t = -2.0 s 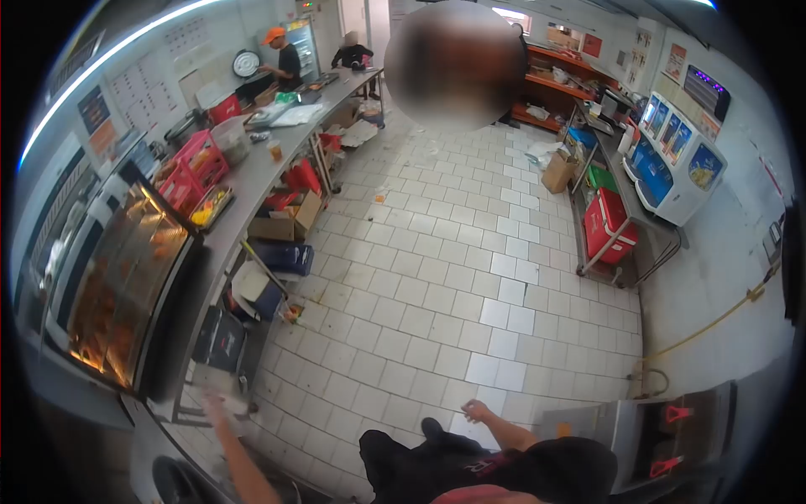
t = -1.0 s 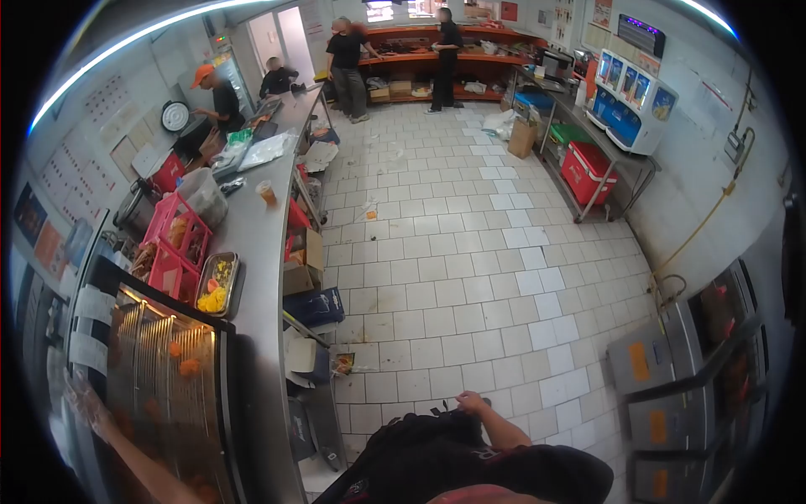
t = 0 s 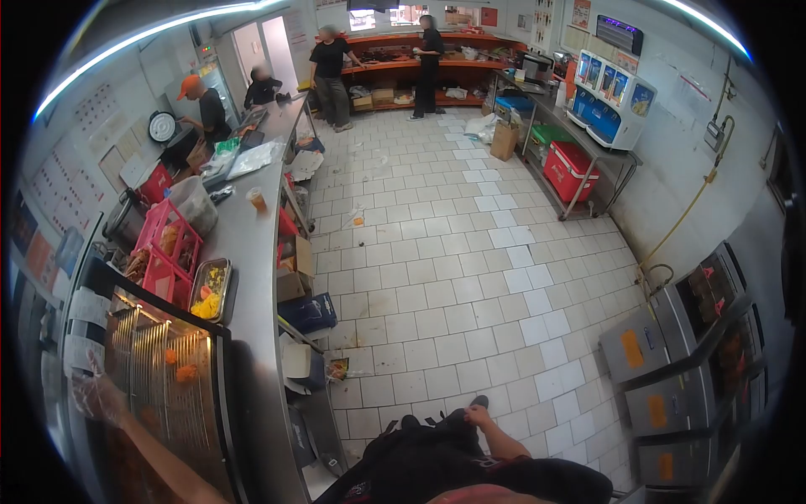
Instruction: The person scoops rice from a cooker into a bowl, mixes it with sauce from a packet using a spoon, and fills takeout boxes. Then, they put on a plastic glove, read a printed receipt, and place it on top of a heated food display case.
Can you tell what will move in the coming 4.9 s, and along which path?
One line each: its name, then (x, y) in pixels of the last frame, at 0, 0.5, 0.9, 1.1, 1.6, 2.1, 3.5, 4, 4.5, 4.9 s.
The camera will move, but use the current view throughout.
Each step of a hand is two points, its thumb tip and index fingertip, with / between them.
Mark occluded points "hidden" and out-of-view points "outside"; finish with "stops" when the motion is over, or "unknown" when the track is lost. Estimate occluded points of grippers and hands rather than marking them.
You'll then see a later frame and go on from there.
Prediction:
long white printed receipt: (83, 354) (83, 344) (152, 239) (251, 176) (433, 125) hidden (535, 141) (533, 123) (523, 128) (503, 140)
left hand: (87, 358)/(72, 375) (83, 348)/(77, 355) (153, 251)/(144, 239) (269, 186)/(265, 164) (451, 137)/(466, 121) (506, 129)/(508, 117) (526, 150)/(522, 142) (531, 140)/(528, 141) (526, 128)/(517, 123) (511, 152)/(501, 153)
right hand: (463, 408)/(464, 411) (468, 410)/(469, 413) (472, 411)/(474, 413) (473, 407)/(474, 410) (516, 418)/(515, 421) (548, 400)/(545, 403) (540, 130)/(535, 133) (534, 110)/(530, 112) (525, 120)/(522, 123) (504, 129)/(501, 130)

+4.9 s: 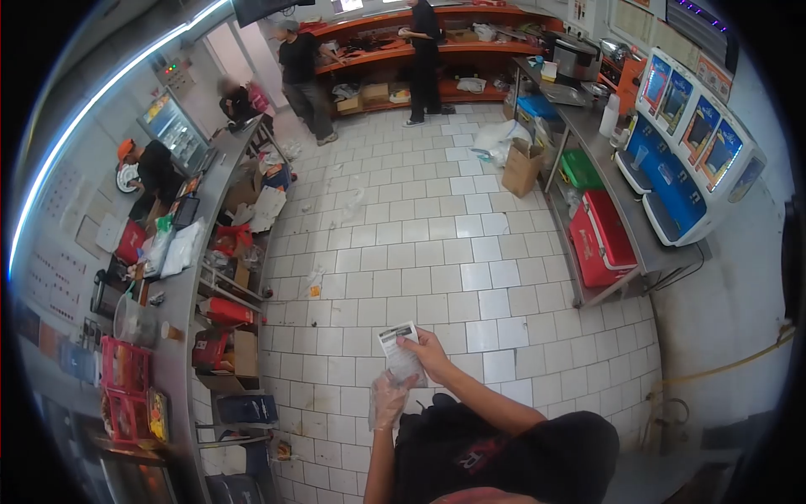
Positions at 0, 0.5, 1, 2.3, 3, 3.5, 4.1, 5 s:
long white printed receipt: (401, 354) (398, 371) (374, 395) (337, 435) (326, 473) (331, 501) (334, 476) (307, 409)
left hand: (414, 379)/(399, 370) (392, 411)/(381, 402) (380, 403)/(375, 399) (350, 443)/(311, 415) (346, 502)/(345, 493) outside outside/(366, 503) (355, 461)/(350, 448)
right hand: (400, 341)/(395, 337) (404, 343)/(410, 345) (374, 383)/(385, 384) (344, 428)/(336, 428) (289, 435)/(304, 434) (287, 478)/(300, 469) (288, 433)/(307, 428) (253, 347)/(271, 349)

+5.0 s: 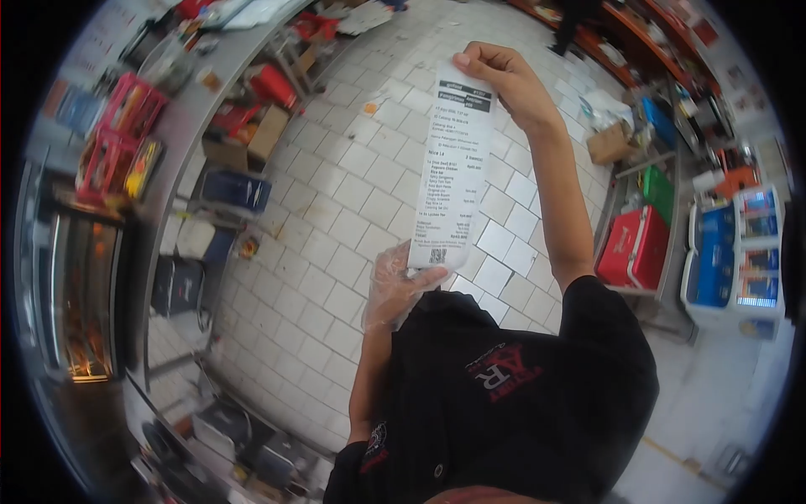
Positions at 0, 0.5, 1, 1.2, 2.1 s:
long white printed receipt: (452, 170) (246, 273) (164, 350) (123, 339) (42, 292)
left hand: (445, 268)/(441, 249) (292, 328)/(250, 315) (182, 364)/(182, 357) (151, 358)/(152, 354) (184, 404)/(187, 404)
right hand: (458, 61)/(467, 80) (229, 249)/(236, 248) (135, 340)/(136, 335) (97, 328)/(97, 325) (28, 289)/(27, 286)

